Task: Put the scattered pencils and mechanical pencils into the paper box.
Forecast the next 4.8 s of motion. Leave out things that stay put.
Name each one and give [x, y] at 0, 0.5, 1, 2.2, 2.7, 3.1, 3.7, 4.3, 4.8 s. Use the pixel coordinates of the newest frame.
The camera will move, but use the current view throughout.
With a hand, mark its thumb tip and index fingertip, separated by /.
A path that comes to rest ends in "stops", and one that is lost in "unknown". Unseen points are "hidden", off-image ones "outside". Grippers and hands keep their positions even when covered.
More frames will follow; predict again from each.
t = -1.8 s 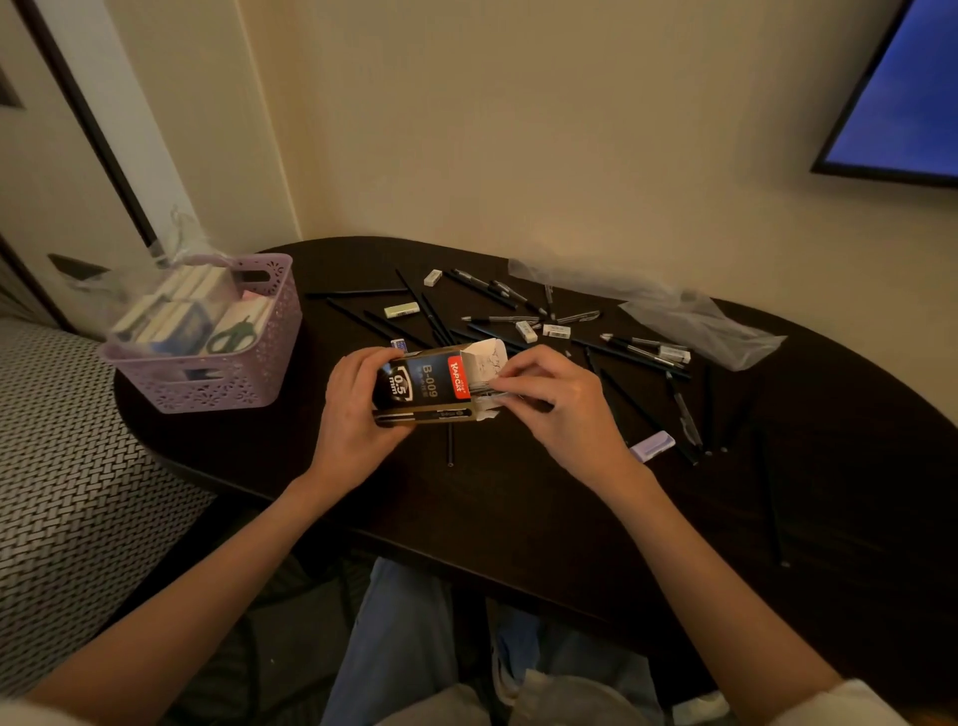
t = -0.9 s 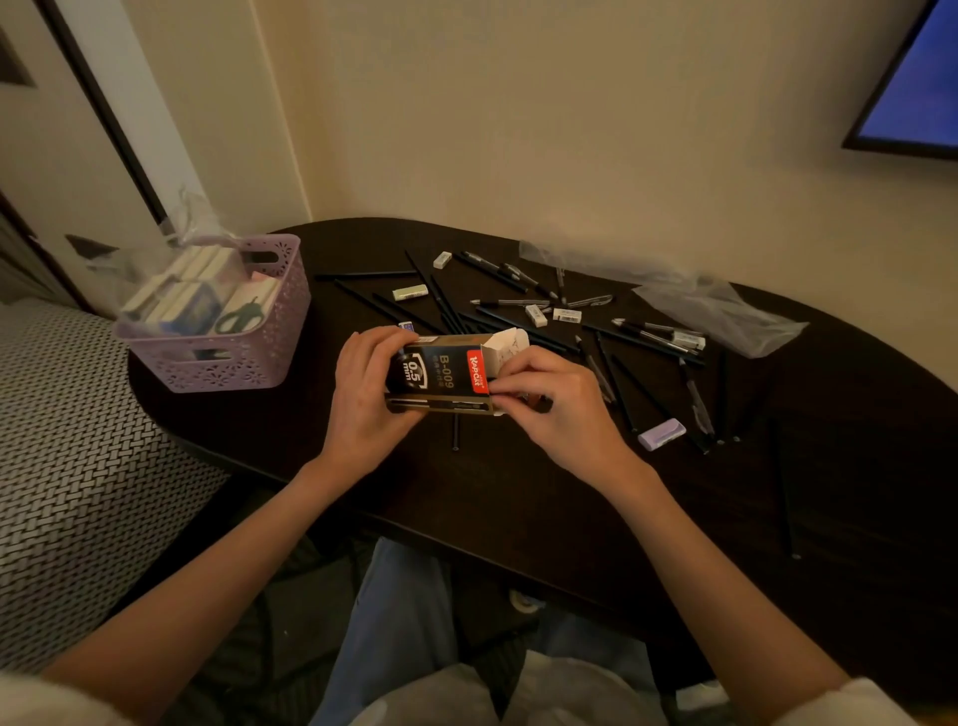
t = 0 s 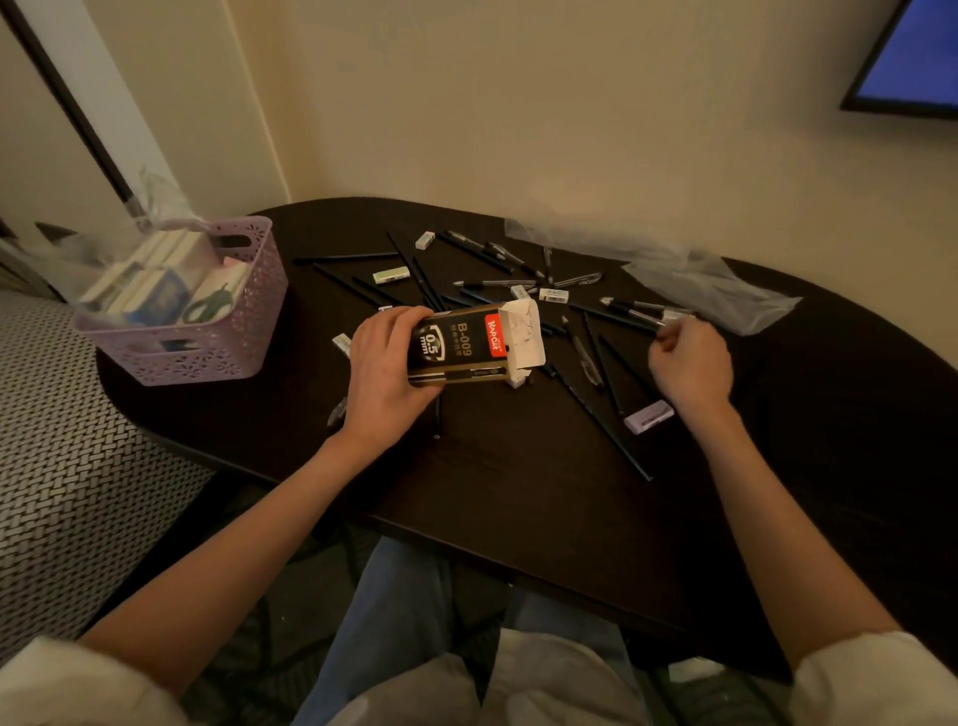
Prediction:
black and gold paper pen box: [467, 346] [488, 317] [478, 248] [492, 263] [483, 259] [481, 263] [479, 268] [457, 264] [477, 272]
clear mechanical pencil with black grip: [682, 368] [681, 353] [603, 223] [546, 246] hidden hidden hidden hidden hidden
clear mechanical pencil with black grip: [581, 352] [581, 352] [581, 352] [581, 352] [581, 352] [581, 352] [579, 344] [548, 232] [519, 256]
left hand: [445, 375]/[427, 310] [465, 346]/[447, 284] [466, 280]/[453, 218] [485, 289]/[478, 226] [484, 283]/[470, 221] [476, 289]/[460, 230] [472, 293]/[460, 234] [463, 287]/[448, 229] [480, 290]/[468, 237]
right hand: [657, 341]/[660, 328] [679, 366]/[687, 364] [603, 218]/[614, 224] [532, 264]/[538, 239] [528, 267]/[517, 245] [591, 288]/[587, 288] [567, 350]/[582, 334] [532, 241]/[538, 239] [500, 270]/[500, 247]

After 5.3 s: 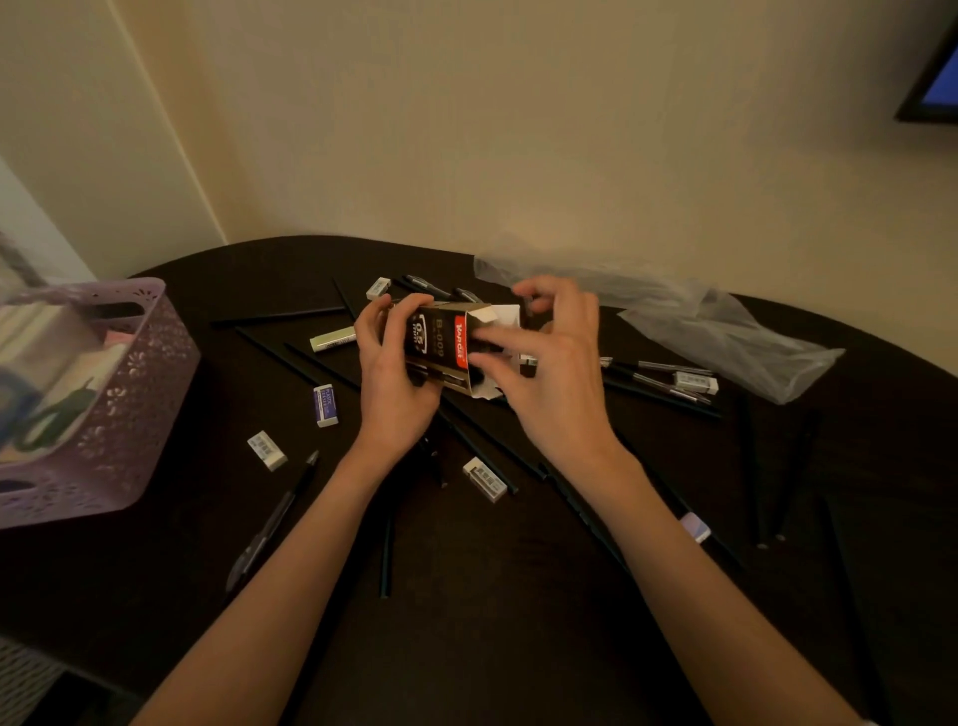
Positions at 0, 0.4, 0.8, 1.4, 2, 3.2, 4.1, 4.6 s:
clear mechanical pencil with black grip: [656, 383] [656, 380] [656, 378] [568, 312] [520, 347] [496, 353] hidden hidden
clear mechanical pencil with black grip: [654, 367] [654, 367] [654, 367] [654, 367] [654, 367] [654, 367] [650, 368] [546, 309]
left hand: [449, 367]/[426, 298] [432, 366]/[408, 296] [434, 370]/[412, 297] [431, 370]/[404, 297] [442, 376]/[418, 303] [462, 378]/[434, 303] [455, 381]/[432, 306] [451, 369]/[414, 298]
right hand: [480, 353]/[479, 324] [526, 320]/[512, 309] [656, 376]/[654, 369] [565, 305]/[559, 299] [507, 350]/[502, 311] [500, 358]/[496, 340] [651, 371]/[645, 353] [540, 306]/[556, 292]

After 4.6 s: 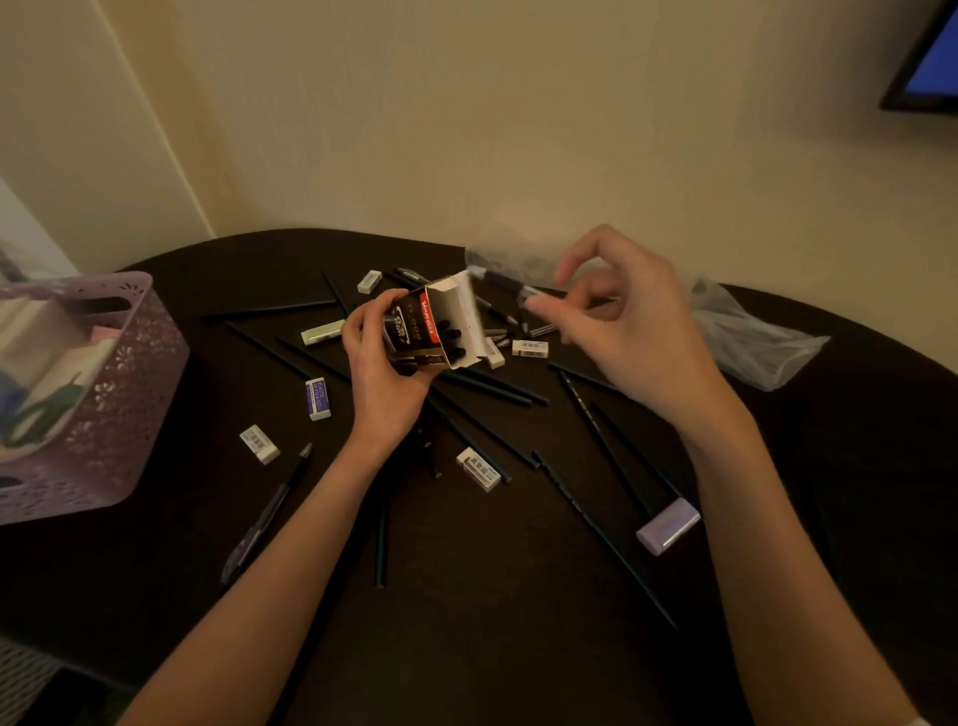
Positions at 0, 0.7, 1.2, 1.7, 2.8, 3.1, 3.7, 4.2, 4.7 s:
black and gold paper pen box: [424, 326] [441, 336] [438, 333] [444, 336] [405, 315] [403, 315] [391, 319] [390, 320] [401, 322]
clear mechanical pencil with black grip: [536, 295] [512, 335] [485, 316] [479, 335] hidden hidden hidden hidden hidden
clear mechanical pencil with black grip: hidden hidden hidden hidden [552, 329] [561, 321] [522, 237] [499, 235] [430, 275]
left hand: [443, 360]/[406, 289] [452, 368]/[422, 297] [450, 366]/[418, 294] [456, 368]/[424, 297] [416, 349]/[369, 286] [415, 350]/[368, 286] [401, 353]/[354, 290] [394, 353]/[350, 290] [417, 353]/[374, 287]
right hand: [531, 294]/[546, 281] [472, 336]/[495, 322] [482, 326]/[496, 309] [484, 338]/[485, 323] [586, 322]/[574, 313] [601, 307]/[588, 301] [562, 241]/[555, 229] [535, 227]/[526, 213] [439, 283]/[438, 267]

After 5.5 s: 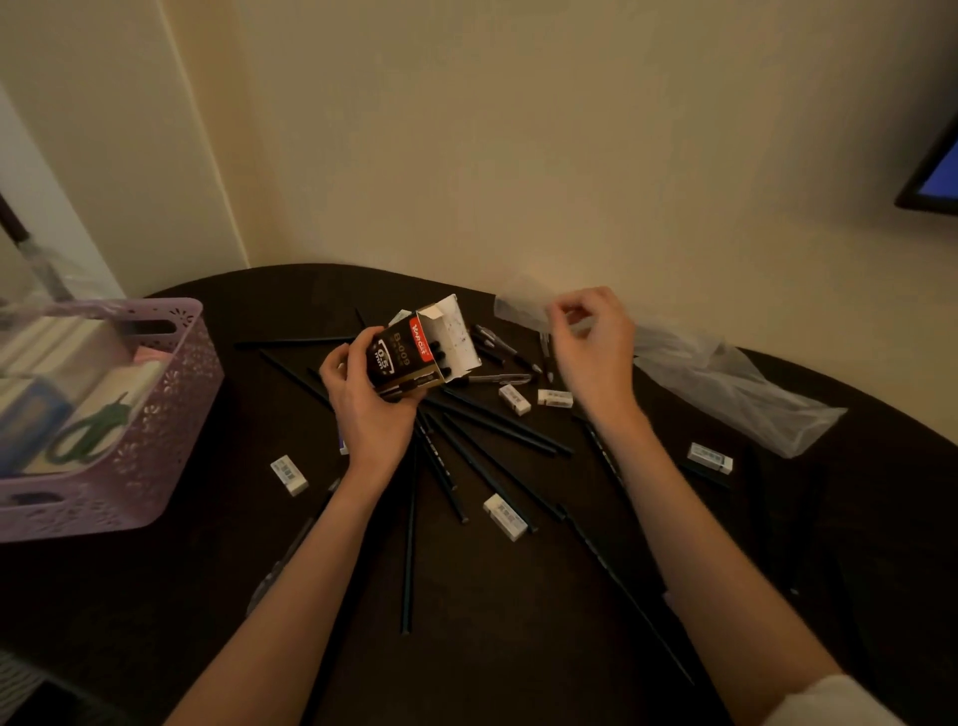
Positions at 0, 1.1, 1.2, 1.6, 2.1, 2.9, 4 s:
black and gold paper pen box: [413, 352] [406, 349] [405, 347] [406, 347] [425, 359] [430, 364] [432, 363]
pair of clear mechanical pencils: [528, 353] [514, 324] [511, 299] [554, 249] [506, 316] [488, 344] [463, 344]
left hand: [425, 389]/[381, 327] [419, 385]/[373, 323] [420, 385]/[372, 324] [422, 389]/[376, 320] [436, 392]/[405, 324] [448, 392]/[417, 326] [452, 398]/[419, 328]
right hand: [548, 305]/[545, 303] [522, 341]/[519, 333] [513, 312]/[511, 314] [502, 262]/[495, 246] [466, 334]/[458, 318] [448, 359]/[447, 328] [461, 340]/[452, 323]

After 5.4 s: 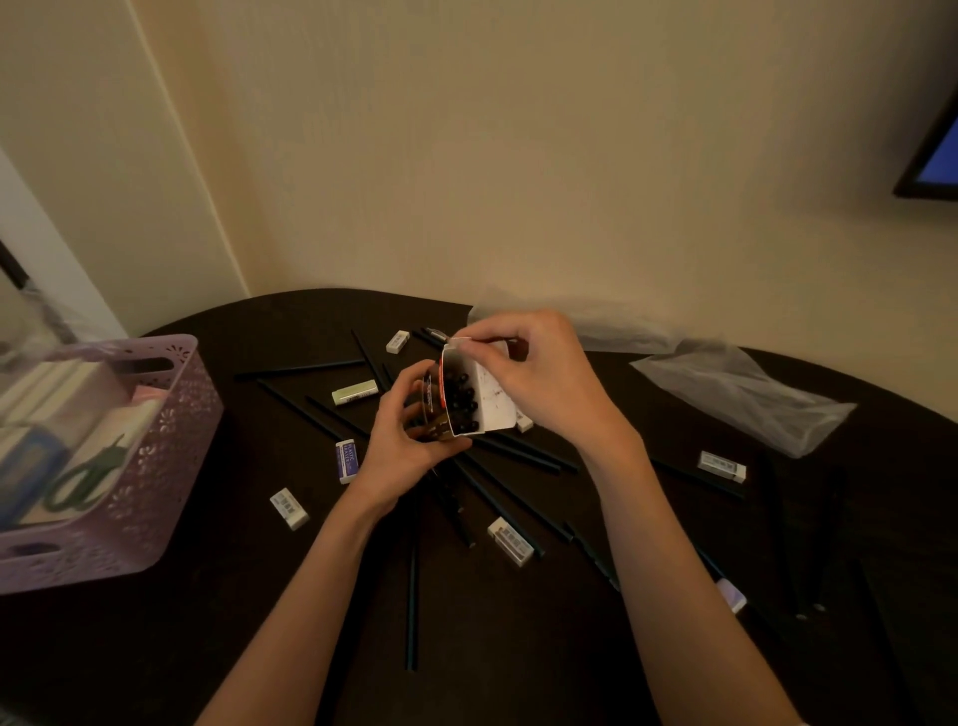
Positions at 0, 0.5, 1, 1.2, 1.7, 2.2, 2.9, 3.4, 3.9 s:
black and gold paper pen box: [454, 397] [455, 396] [354, 351] [324, 344] [321, 342] [336, 348] [375, 358] [386, 365] [396, 368]
clear mechanical pencil with black grip: [480, 397] [480, 397] [480, 397] [480, 397] [471, 396] [443, 276] [401, 291] [397, 318] [394, 328]
left hand: [473, 441]/[444, 361] [476, 442]/[452, 361] [387, 393]/[314, 342] [366, 386]/[286, 342] [356, 388]/[279, 342] [368, 392]/[297, 343] [408, 395]/[345, 329] [418, 405]/[365, 335] [428, 413]/[383, 339]
right hand: [461, 340]/[447, 333] [463, 339]/[448, 340] [531, 342]/[516, 324] [501, 353]/[486, 346] [475, 394]/[470, 394] [464, 289]/[457, 282] [410, 301]/[409, 286] [403, 325]/[407, 300] [412, 321]/[408, 309]

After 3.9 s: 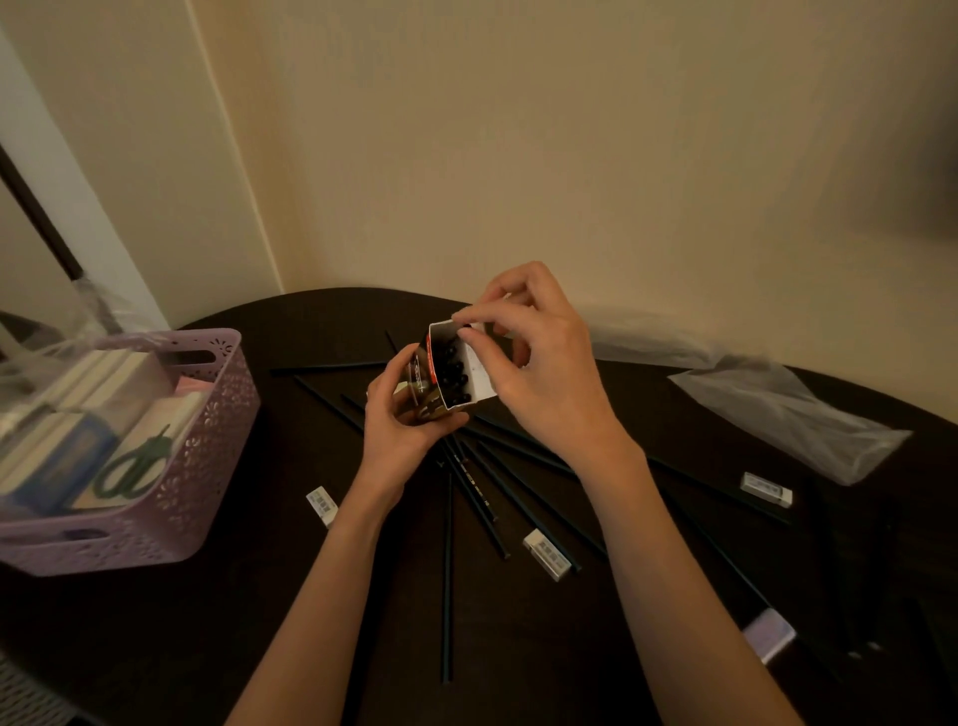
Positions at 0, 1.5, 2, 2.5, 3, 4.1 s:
black and gold paper pen box: [437, 373] [443, 374] [449, 380] [448, 390] [439, 385] [352, 368]
left hand: [466, 419]/[425, 343] [462, 423]/[423, 346] [465, 425]/[430, 351] [482, 426]/[442, 357] [458, 428]/[430, 362] [414, 410]/[414, 372]
right hand: [465, 328]/[460, 315] [471, 342]/[478, 334] [472, 344]/[473, 334] [470, 358]/[462, 349] [467, 347]/[454, 338] [473, 378]/[461, 372]

